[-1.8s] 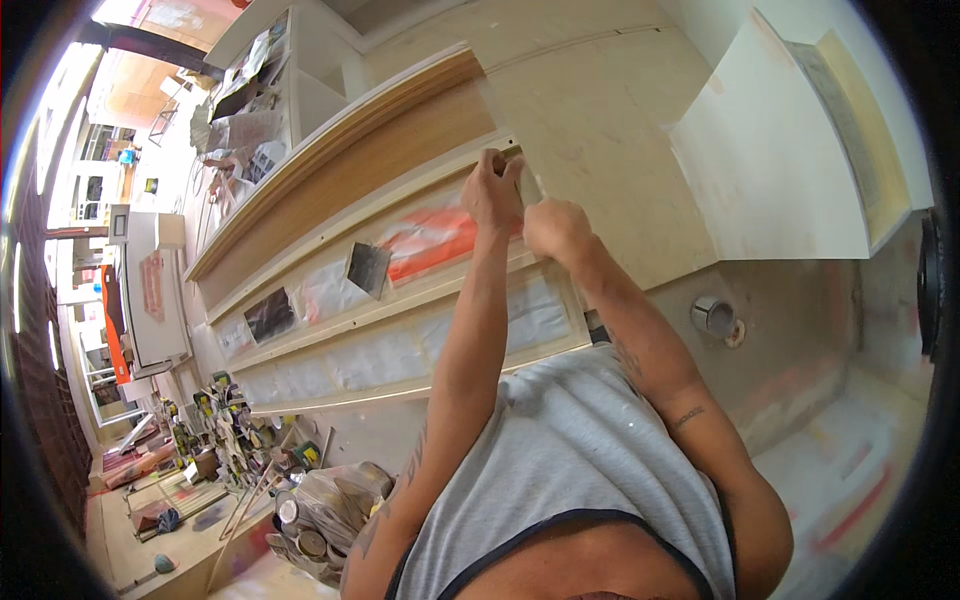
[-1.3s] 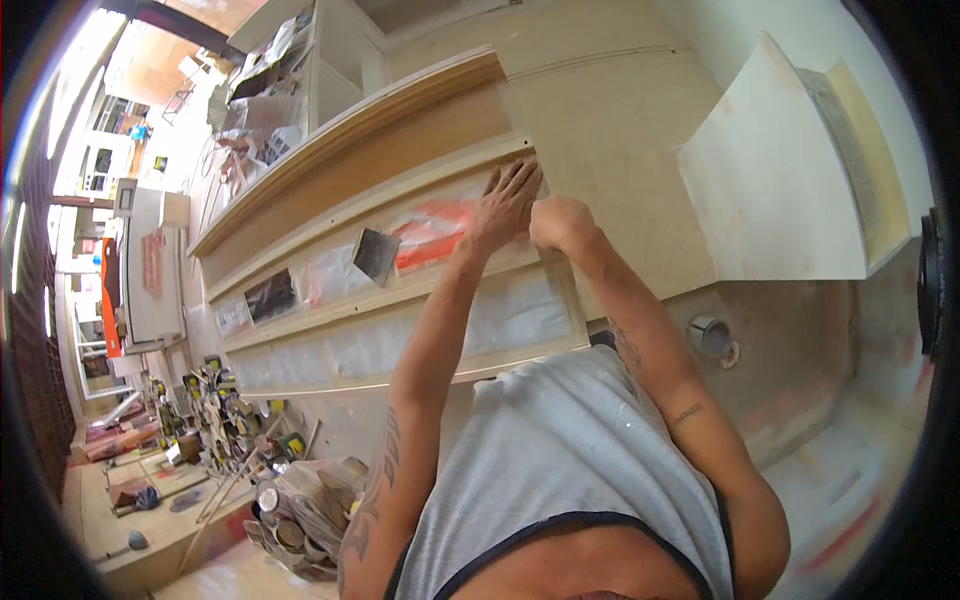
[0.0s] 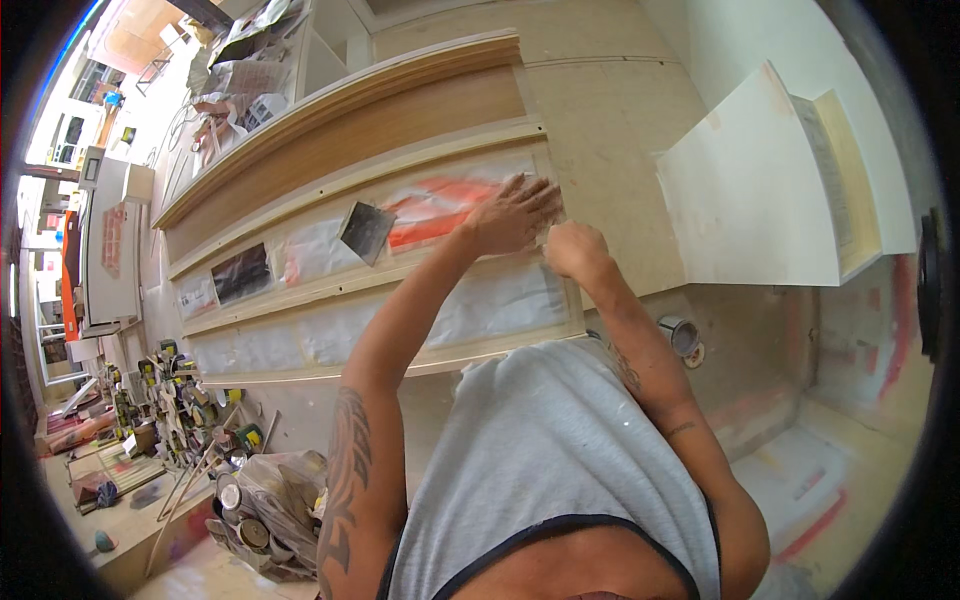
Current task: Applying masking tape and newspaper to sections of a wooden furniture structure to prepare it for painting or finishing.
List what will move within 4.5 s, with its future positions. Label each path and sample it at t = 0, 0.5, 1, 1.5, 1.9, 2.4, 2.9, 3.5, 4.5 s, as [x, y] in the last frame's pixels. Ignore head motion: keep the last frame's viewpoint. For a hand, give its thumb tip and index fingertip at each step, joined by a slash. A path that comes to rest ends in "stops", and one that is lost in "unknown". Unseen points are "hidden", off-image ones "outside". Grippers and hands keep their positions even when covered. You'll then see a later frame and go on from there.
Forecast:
flat metal scraper blade: [366, 231] [366, 231] [366, 231] [366, 227] [380, 213] [542, 200] [547, 205] [551, 206] [430, 220]
roll of masking tape: [552, 255] [553, 255] [547, 250] [545, 248] [556, 250] [572, 257] [571, 263] [558, 258] [560, 257]
left hand: [538, 228]/[559, 205] [540, 187]/[550, 161] [537, 173]/[537, 145] [374, 215]/[337, 196] [384, 213]/[371, 197] [540, 203]/[539, 183] [546, 206]/[558, 183] [547, 208]/[553, 186] [540, 219]/[541, 209]
right hand: [559, 251]/[558, 251] [555, 247]/[558, 249] [556, 249]/[555, 248] [536, 243]/[549, 244] [542, 247]/[557, 240] [560, 261]/[581, 243] [558, 258]/[563, 275] [533, 253]/[544, 265] [557, 280]/[564, 278]

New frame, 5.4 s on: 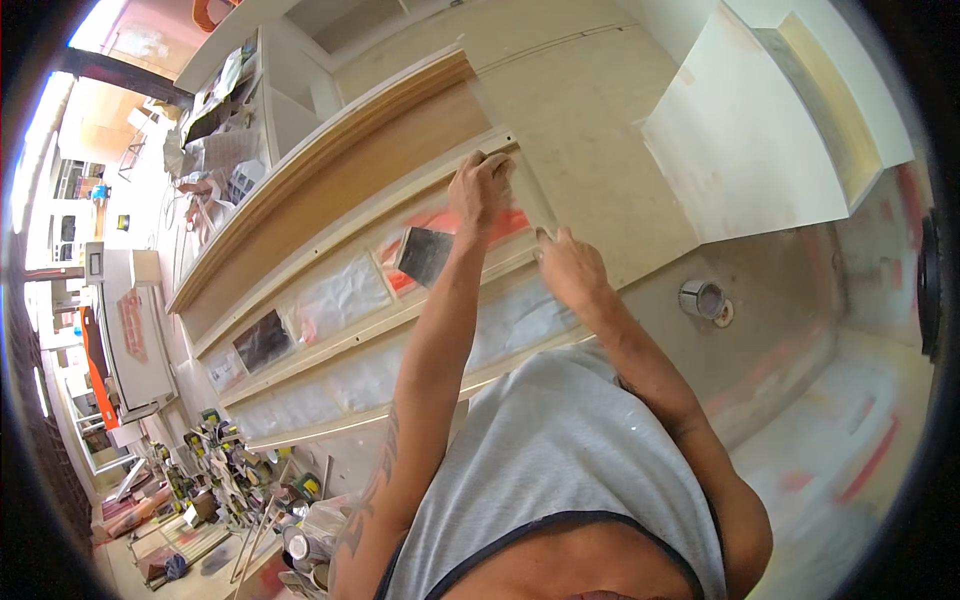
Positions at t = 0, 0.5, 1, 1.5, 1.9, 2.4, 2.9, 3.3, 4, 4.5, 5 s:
left hand: [508, 166]/[506, 157] [506, 166]/[504, 158] [507, 162]/[506, 157] [502, 176]/[499, 159] [527, 194]/[512, 159] [526, 221]/[523, 185] [515, 202]/[515, 174] [513, 216]/[509, 185] [524, 209]/[528, 179] [510, 244]/[519, 214] [435, 236]/[409, 220]

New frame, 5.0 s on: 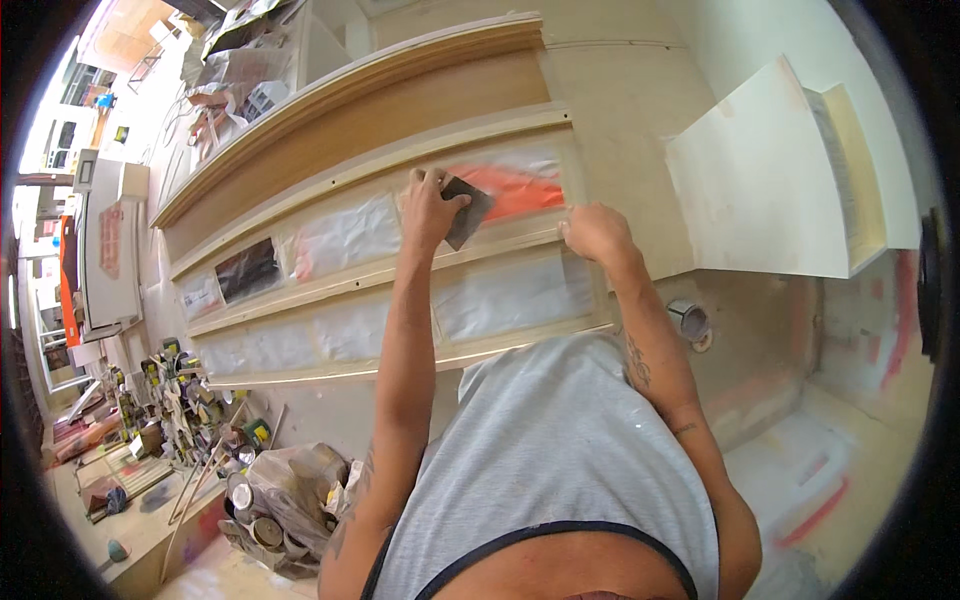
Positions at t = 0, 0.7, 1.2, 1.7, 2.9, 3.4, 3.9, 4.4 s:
flat metal scraper blade: [465, 210] [560, 190] [562, 190] [562, 192] [560, 196] [560, 200] [373, 242] [346, 249]
roll of masking tape: [571, 237] [590, 246] [589, 246] [587, 243] [586, 241] [507, 286] [640, 271] [493, 284]
left hand: [464, 194]/[440, 171] [572, 185]/[569, 161] [564, 192]/[563, 164] [565, 193]/[571, 165] [564, 197]/[573, 167] [557, 196]/[557, 169] [367, 251]/[343, 231] [458, 265]/[463, 255]
right hand: [564, 227]/[577, 229] [580, 248]/[586, 239] [575, 247]/[577, 248] [573, 241]/[581, 235] [573, 239]/[580, 249] [504, 304]/[507, 293] [632, 296]/[635, 286] [503, 320]/[507, 307]

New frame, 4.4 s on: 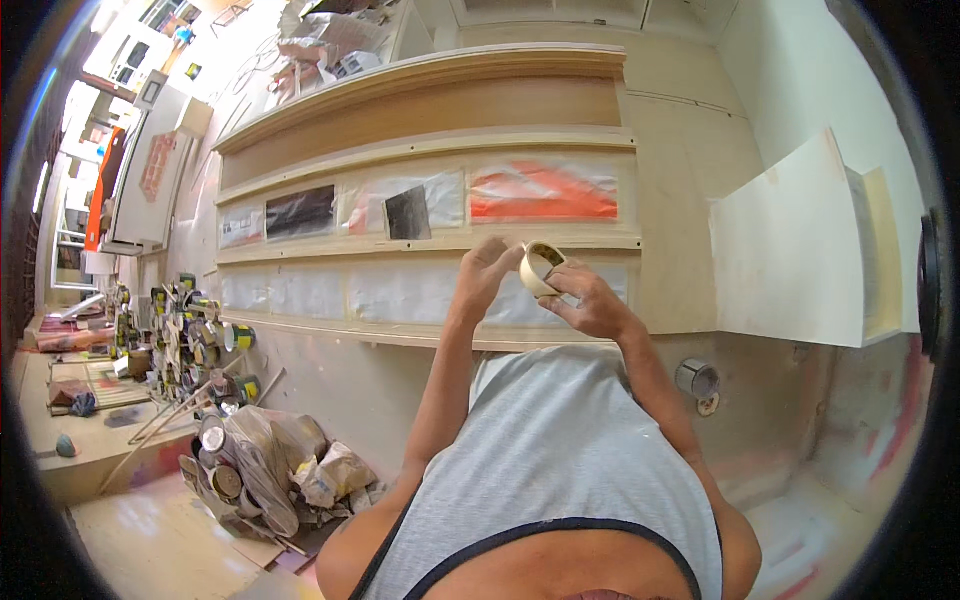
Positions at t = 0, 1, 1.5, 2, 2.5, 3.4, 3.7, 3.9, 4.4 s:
roll of masking tape: [543, 270] [476, 252] [482, 247] [492, 266] [496, 264] [500, 262] [499, 264] [496, 265] [488, 250]
left hand: [513, 247]/[518, 242] [483, 162]/[485, 160] [483, 163]/[485, 160] [482, 163]/[482, 161] [489, 193]/[495, 173] [489, 219]/[499, 185] [475, 235]/[492, 208] [449, 226]/[448, 189] [418, 209]/[416, 190]
right hand: [544, 305]/[550, 294] [463, 244]/[486, 222] [470, 234]/[487, 232] [475, 229]/[491, 240] [482, 228]/[498, 236] [486, 232]/[497, 236] [479, 234]/[497, 235] [477, 237]/[498, 239] [466, 239]/[495, 223]

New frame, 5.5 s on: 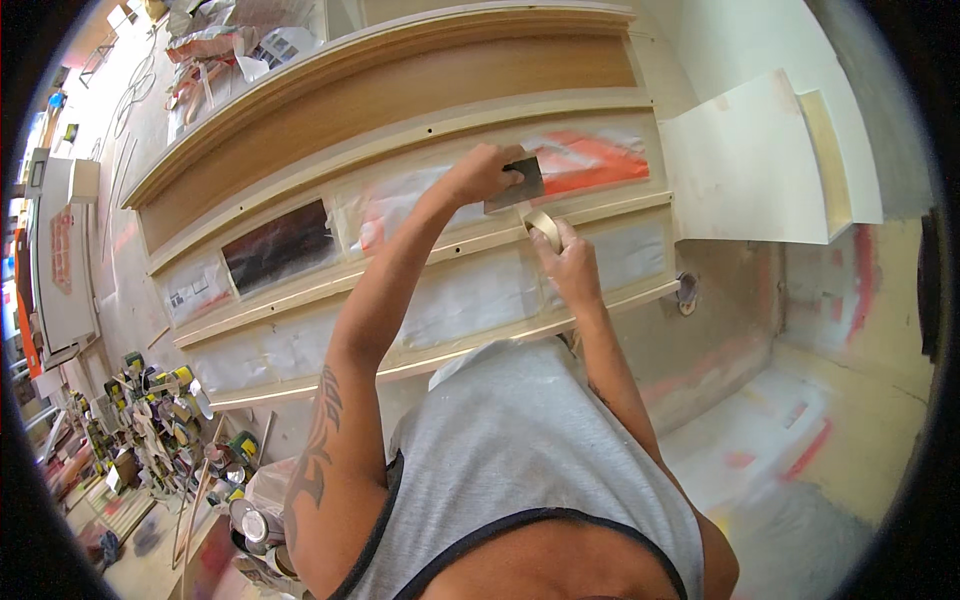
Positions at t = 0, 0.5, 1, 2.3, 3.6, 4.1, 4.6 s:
flat metal scraper blade: [518, 183] [518, 184] [516, 184] [410, 196] stops
roll of masking tape: [543, 232] [545, 235] [544, 235] [553, 253] [510, 209] [508, 210] [525, 230]
left hand: [520, 181]/[521, 163] [522, 179]/[520, 162] [521, 177]/[520, 160] [468, 203]/[463, 185] [493, 137]/[488, 134] stops
right hand: [534, 231]/[543, 230] [538, 227]/[543, 235] [540, 225]/[542, 236] [553, 283]/[555, 272] [499, 205]/[510, 205] stops

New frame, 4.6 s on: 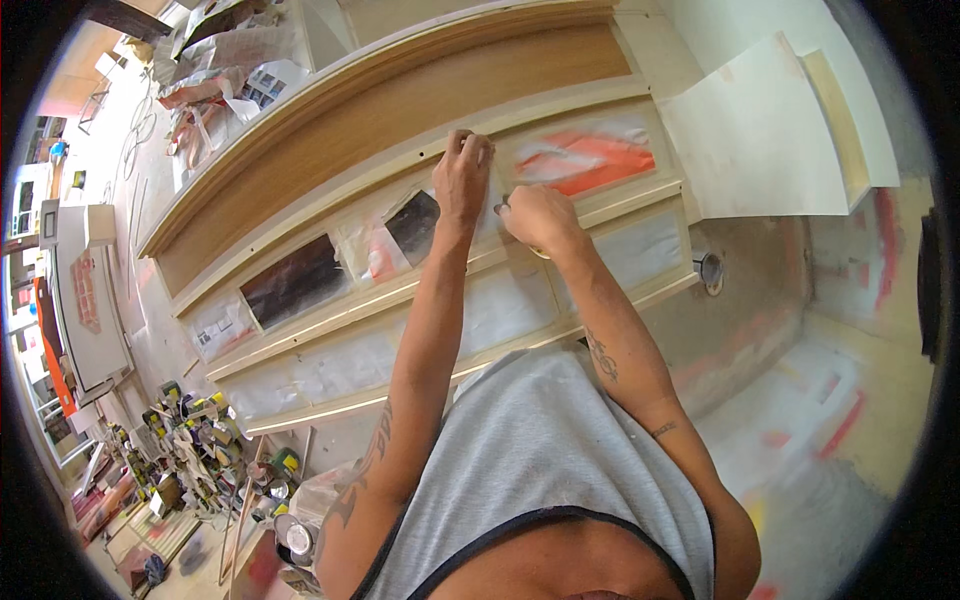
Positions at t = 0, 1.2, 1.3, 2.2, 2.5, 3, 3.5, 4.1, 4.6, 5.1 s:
roll of masking tape: [533, 240] [538, 237] [539, 238] [532, 260] [530, 259] [527, 257] [528, 255] [525, 255] [522, 255] [517, 253]
left hand: [491, 150]/[485, 145] [498, 215]/[509, 178] [499, 216]/[509, 177] [508, 226]/[520, 190] [509, 236]/[526, 208] [502, 237]/[516, 211] [493, 212]/[503, 185] [512, 201]/[518, 170] [510, 183]/[509, 153] [505, 217]/[519, 188]
right hand: [503, 212]/[518, 214] [509, 210]/[520, 211] [509, 211]/[521, 212] [517, 254]/[534, 241] [516, 254]/[534, 246] [517, 252]/[533, 249] [517, 249]/[529, 251] [528, 253]/[529, 254] [525, 255]/[528, 256] [518, 254]/[523, 258]

